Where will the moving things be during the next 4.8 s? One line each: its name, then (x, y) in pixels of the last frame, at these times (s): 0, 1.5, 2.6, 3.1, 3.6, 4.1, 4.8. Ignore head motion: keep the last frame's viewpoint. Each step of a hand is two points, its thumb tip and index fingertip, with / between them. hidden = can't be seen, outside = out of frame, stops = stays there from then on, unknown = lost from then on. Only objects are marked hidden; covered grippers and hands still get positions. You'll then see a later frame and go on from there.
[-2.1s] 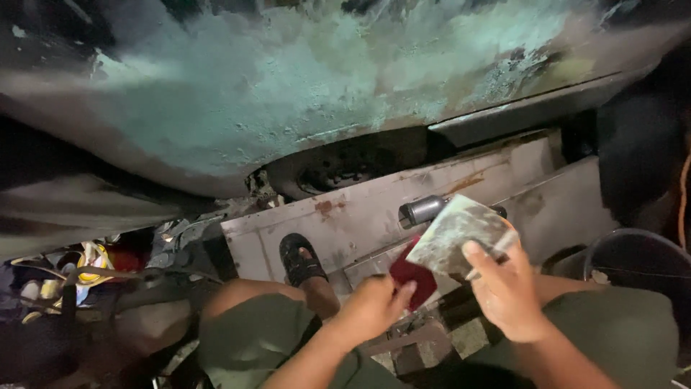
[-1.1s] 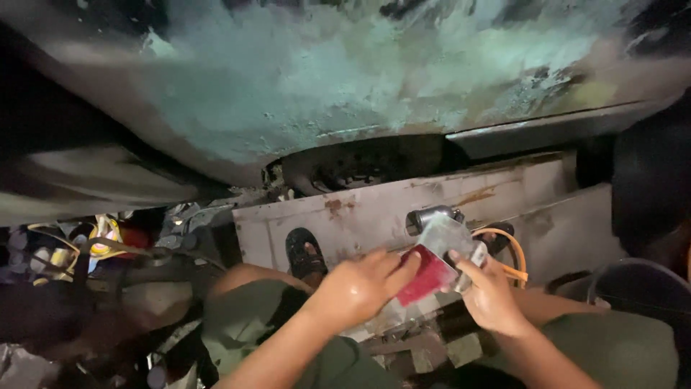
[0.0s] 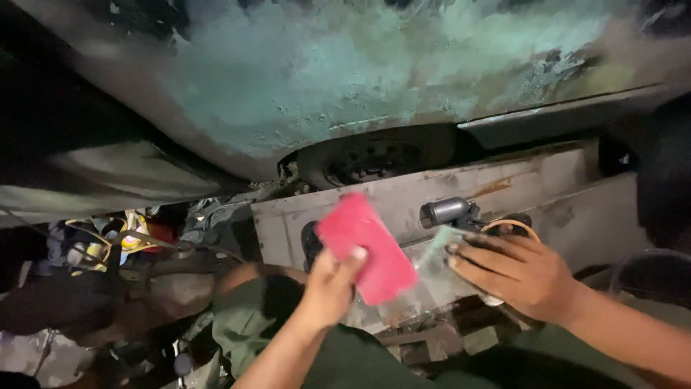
red plastic spreader: (366, 250) (351, 202) (356, 211) (399, 222) (396, 233) (399, 235) (388, 233)
metal putty scraper: (447, 263) (442, 239) (433, 230) (447, 206) (459, 208) (445, 218) (449, 230)
left hand: (361, 249)/(367, 259) (351, 220)/(354, 215) (354, 220)/(368, 217) (372, 231)/(382, 222) (368, 232)/(395, 215) (356, 223)/(366, 217) (383, 233)/(393, 228)
right hand: (474, 277)/(450, 265) (445, 244)/(447, 237) (454, 243)/(445, 231) (449, 214)/(451, 204) (463, 218)/(468, 211) (425, 246)/(437, 219) (452, 232)/(469, 235)

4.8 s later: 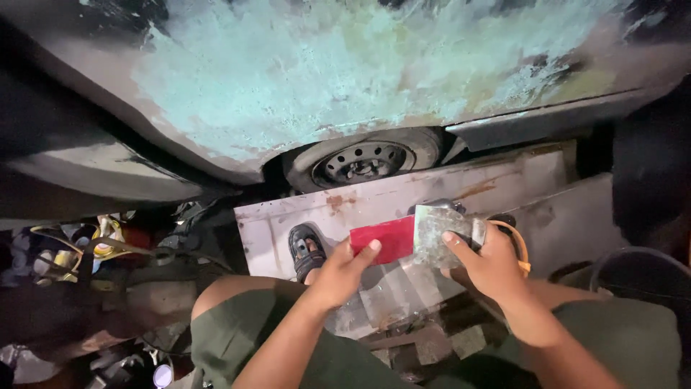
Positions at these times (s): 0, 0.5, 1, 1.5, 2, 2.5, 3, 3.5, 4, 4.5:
red plastic spreader: (383, 240) (386, 249) (393, 243) (392, 247) (393, 256) (399, 269) (406, 264) (410, 275) (388, 283) (363, 238)
metal putty scraper: (444, 236) (425, 250) (446, 234) (435, 242) (434, 256) (436, 248) (451, 239) (456, 260) (437, 274) (414, 249)
left hand: (379, 240)/(388, 234) (385, 242)/(400, 257) (385, 232)/(393, 241) (388, 256)/(387, 270) (398, 258)/(393, 274) (400, 266)/(391, 282) (396, 262)/(386, 280) (404, 271)/(398, 282) (389, 284)/(387, 274) (355, 252)/(358, 234)
right hand: (447, 237)/(463, 240) (412, 247)/(435, 245) (448, 231)/(470, 238) (431, 232)/(442, 239) (441, 253)/(445, 252) (442, 245)/(455, 253) (453, 237)/(461, 236) (465, 253)/(463, 248) (442, 268)/(441, 261) (425, 250)/(430, 248)

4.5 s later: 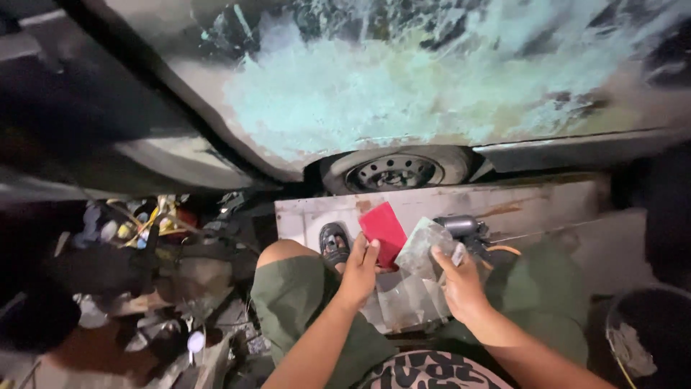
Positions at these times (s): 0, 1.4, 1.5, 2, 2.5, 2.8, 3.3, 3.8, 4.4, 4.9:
red plastic spreader: (383, 233) (414, 266) (418, 266) (406, 245) (413, 217) (397, 219) (407, 234) (401, 232) (398, 232) (391, 233)
metal putty scraper: (428, 249) (448, 261) (451, 260) (455, 242) (429, 269) (466, 230) (453, 234) (457, 221) (439, 243) (430, 243)
left hand: (376, 244)/(380, 230) (410, 271)/(405, 281) (418, 268)/(413, 277) (396, 248)/(398, 258) (397, 222)/(401, 213) (385, 222)/(390, 223) (391, 230)/(401, 233) (388, 233)/(389, 245) (383, 231)/(385, 242) (380, 239)/(376, 251)
right hand: (436, 249)/(442, 249) (451, 253)/(452, 252) (454, 249)/(454, 247) (460, 231)/(474, 244) (422, 272)/(426, 259) (467, 223)/(474, 229) (452, 244)/(469, 245) (468, 244)/(453, 219) (455, 259)/(443, 243) (449, 263)/(432, 248)

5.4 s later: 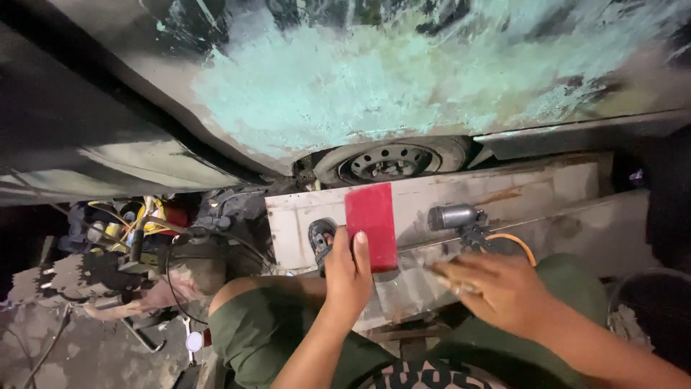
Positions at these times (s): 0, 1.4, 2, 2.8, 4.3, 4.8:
red plastic spreader: (371, 227) (392, 252) (421, 285) (398, 250) (388, 264) (409, 291)
metal putty scraper: (445, 277) (458, 240) (456, 240) (459, 251) (442, 252) (423, 256)
left hand: (361, 236)/(361, 251) (386, 264)/(397, 251) (420, 289)/(408, 309) (371, 282)/(410, 248) (377, 259)/(392, 256) (401, 265)/(397, 283)
right hand: (450, 281)/(433, 264) (466, 234)/(479, 248) (466, 233)/(468, 243) (473, 242)/(453, 235) (446, 247)/(450, 248) (429, 242)/(433, 249)

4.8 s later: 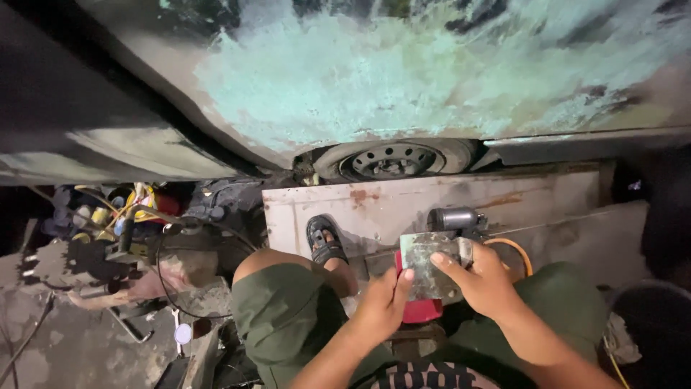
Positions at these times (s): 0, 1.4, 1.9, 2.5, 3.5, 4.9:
red plastic spreader: (417, 303) (407, 275) (363, 234) (408, 230) (395, 229) (477, 86)
metal putty scraper: (432, 266) (483, 232) (447, 273) (551, 182) (538, 112) (539, 258)
left hand: (410, 275)/(404, 292) (381, 287)/(409, 276) (348, 232)/(356, 222) (396, 250)/(396, 234) (386, 218)/(386, 225) (474, 81)/(464, 74)
right hand: (440, 252)/(442, 259) (497, 231)/(514, 243) (453, 292)/(433, 272) (568, 184)/(579, 190) (535, 120)/(532, 102) (554, 264)/(543, 267)

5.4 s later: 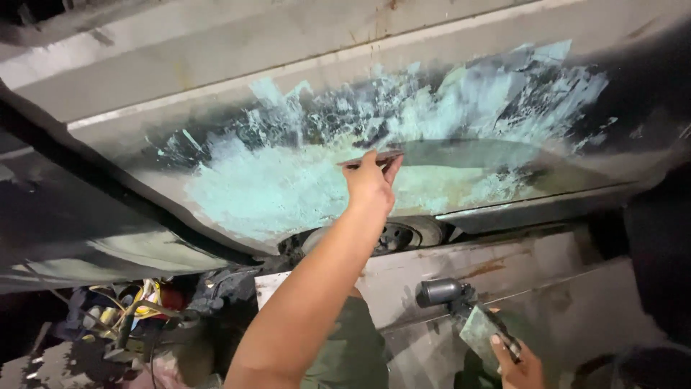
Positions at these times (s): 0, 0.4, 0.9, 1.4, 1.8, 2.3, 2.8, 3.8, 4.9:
red plastic spreader: (373, 160) (354, 119) (385, 183) (388, 209) (340, 143) (307, 213) (252, 148) (313, 183) (264, 154)
metal putty scraper: (487, 335) (495, 346) (480, 330) (483, 326) (454, 289) (391, 215) (364, 147) (374, 175) (351, 149)
left hand: (371, 151)/(348, 160) (340, 123)/(342, 115) (371, 196)/(386, 181) (380, 202)/(383, 203) (331, 151)/(335, 148) (309, 215)/(304, 217) (262, 166)/(262, 157) (313, 194)/(312, 186) (280, 166)/(279, 159)
right hand: (496, 348)/(492, 345) (503, 344)/(509, 366) (492, 333)/(488, 341) (499, 340)/(494, 339) (473, 292)/(469, 293) (402, 216)/(412, 221) (383, 144)/(389, 145) (372, 195)/(357, 184) (363, 159)/(377, 172)

